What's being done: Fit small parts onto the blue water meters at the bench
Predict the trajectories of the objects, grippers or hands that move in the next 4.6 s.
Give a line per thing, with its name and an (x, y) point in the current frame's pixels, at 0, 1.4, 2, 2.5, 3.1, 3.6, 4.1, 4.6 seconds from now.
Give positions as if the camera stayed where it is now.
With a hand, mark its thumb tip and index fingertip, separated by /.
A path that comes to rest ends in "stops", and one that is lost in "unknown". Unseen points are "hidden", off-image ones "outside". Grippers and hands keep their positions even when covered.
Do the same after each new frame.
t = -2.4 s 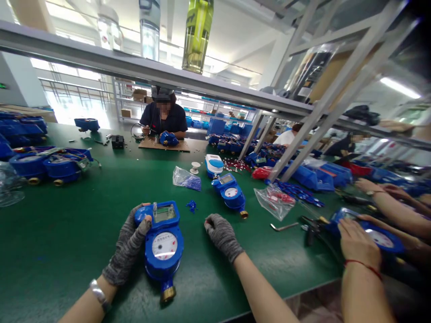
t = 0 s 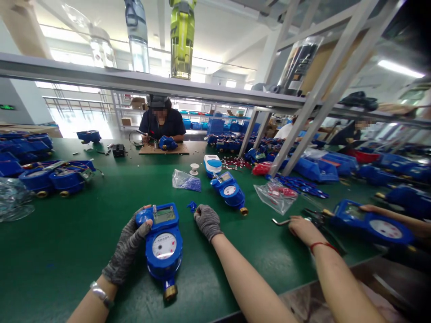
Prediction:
blue water meter: (163, 243) (156, 252) (156, 250) (150, 243) (158, 229) (160, 232) stops
left hand: (150, 219)/(147, 204) (150, 220)/(150, 207) (152, 221)/(152, 209) (152, 253)/(138, 220) (141, 236)/(150, 222) (151, 225)/(154, 218) (151, 223)/(154, 217) (147, 227)/(152, 219)
right hand: (196, 212)/(197, 212) (181, 227)/(178, 225) (175, 222)/(174, 223) (185, 228)/(181, 225) (200, 210)/(198, 210) (183, 221)/(182, 219) (185, 230)/(181, 228) (176, 227)/(173, 221)

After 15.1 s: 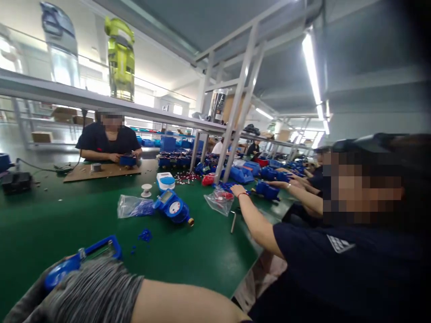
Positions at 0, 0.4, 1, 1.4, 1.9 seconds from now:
blue water meter: hidden hidden (88, 277) outside outside

